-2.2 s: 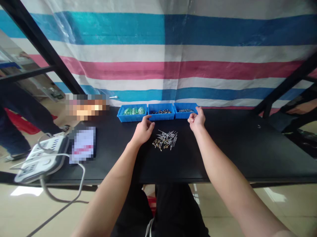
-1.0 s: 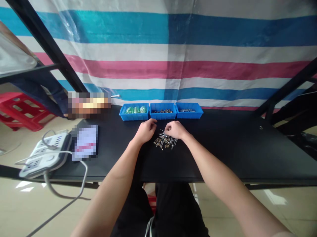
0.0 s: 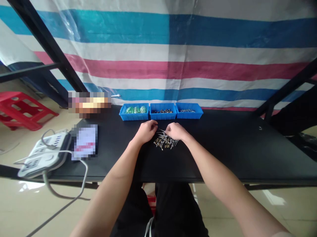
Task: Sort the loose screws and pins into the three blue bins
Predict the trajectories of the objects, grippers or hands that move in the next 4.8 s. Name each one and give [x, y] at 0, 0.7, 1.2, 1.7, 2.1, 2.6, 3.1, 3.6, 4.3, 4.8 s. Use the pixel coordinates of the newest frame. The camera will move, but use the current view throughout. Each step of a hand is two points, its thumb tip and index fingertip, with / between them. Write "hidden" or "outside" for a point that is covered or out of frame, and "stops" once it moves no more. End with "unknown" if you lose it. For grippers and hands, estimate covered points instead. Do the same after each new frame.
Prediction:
silver metal pin: hidden hidden [160, 125] [184, 107] hidden hidden hidden hidden hidden hidden
silver metal pin: hidden hidden hidden hidden hidden hidden hidden hidden [168, 124] [161, 125]
left hand: [156, 127]/[158, 125] [162, 130]/[160, 133] [161, 125]/[159, 126] [157, 121]/[155, 119] [159, 122]/[157, 120] [158, 122]/[156, 123] [157, 123]/[156, 124] [158, 123]/[156, 125] [158, 124]/[157, 124] [162, 127]/[162, 126]
right hand: [166, 132]/[166, 135] [158, 127]/[162, 130] [161, 126]/[161, 129] [184, 111]/[184, 113] [194, 108]/[195, 109] [175, 118]/[174, 118] [161, 134]/[161, 133] [163, 133]/[163, 135] [167, 125]/[165, 122] [160, 126]/[162, 119]

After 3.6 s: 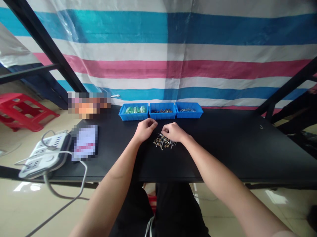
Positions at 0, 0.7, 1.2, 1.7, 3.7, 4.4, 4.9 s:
silver metal pin: hidden [168, 124] [161, 125] [159, 123] hidden hidden hidden
right hand: [163, 132]/[163, 134] [167, 125]/[164, 122] [160, 126]/[162, 118] [161, 125]/[162, 125] unknown

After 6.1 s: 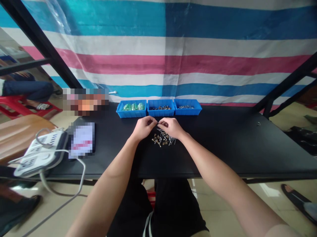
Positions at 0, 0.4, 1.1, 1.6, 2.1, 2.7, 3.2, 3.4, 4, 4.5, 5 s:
silver metal pin: [158, 123] [156, 121] [182, 104] hidden hidden hidden hidden hidden hidden hidden hidden
silver metal pin: hidden hidden hidden hidden hidden hidden hidden hidden [158, 123] [158, 121] [164, 114]
left hand: [157, 122]/[156, 124] [153, 119]/[152, 122] [154, 120]/[153, 121] [154, 120]/[153, 121] [154, 121]/[154, 122] [155, 121]/[155, 123] [155, 122]/[155, 124] [155, 122]/[155, 124] [158, 125]/[159, 123] [159, 125]/[159, 122] [155, 120]/[154, 116]
right hand: [158, 125]/[158, 126] [159, 123]/[159, 125] [184, 105]/[184, 109] [186, 103]/[186, 102] [175, 110]/[174, 109] [159, 133]/[159, 132] [159, 132]/[159, 132] [160, 132]/[158, 132] [159, 125]/[159, 125] [160, 121]/[161, 122] [168, 114]/[169, 118]

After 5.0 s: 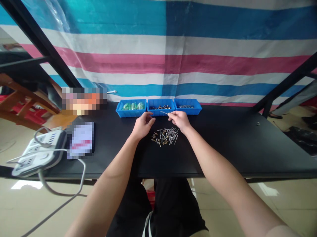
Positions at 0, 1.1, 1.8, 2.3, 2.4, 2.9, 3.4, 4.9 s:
left hand: [155, 119]/[154, 115] [155, 121]/[153, 118] [156, 121]/[154, 119] [155, 122]/[154, 121] [155, 122]/[154, 121] [152, 123]/[154, 121] [154, 123]/[155, 120] [151, 114]/[151, 119]
right hand: [168, 114]/[169, 117] [195, 101]/[186, 103] [162, 123]/[160, 118] [159, 133]/[156, 133] [159, 133]/[156, 133] [160, 131]/[156, 131] [159, 129]/[157, 131] [170, 112]/[171, 116]

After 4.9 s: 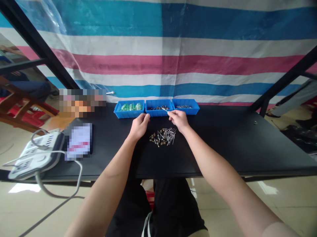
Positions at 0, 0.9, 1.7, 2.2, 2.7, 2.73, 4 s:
left hand: [149, 115]/[149, 120] [151, 117]/[150, 120] [152, 119]/[151, 122] [154, 123]/[154, 125] [153, 123]/[154, 125] [154, 123]/[154, 125] [157, 124]/[157, 123]
right hand: [167, 113]/[169, 116] [173, 110]/[173, 110] [155, 133]/[155, 132] [155, 130]/[157, 132] [157, 131]/[156, 132] [156, 131]/[156, 132] [156, 122]/[159, 127]

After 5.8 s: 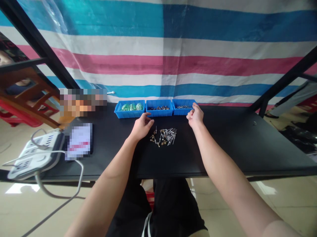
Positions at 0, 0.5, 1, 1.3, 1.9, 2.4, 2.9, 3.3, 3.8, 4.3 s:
left hand: [154, 121]/[151, 115] [153, 119]/[151, 116] [153, 120]/[153, 117] [152, 120]/[152, 118] [153, 120]/[153, 118] [152, 122]/[153, 120] [151, 125]/[155, 122] [151, 124]/[154, 122] [156, 123]/[158, 123] [155, 121]/[153, 125]
right hand: [193, 104]/[193, 102] [190, 106]/[189, 105] [188, 111]/[188, 107] [188, 105]/[190, 101] [172, 103]/[171, 100] [164, 124]/[162, 125] [156, 134]/[153, 132] [154, 133]/[153, 135] [156, 122]/[155, 124] [156, 123]/[153, 121]

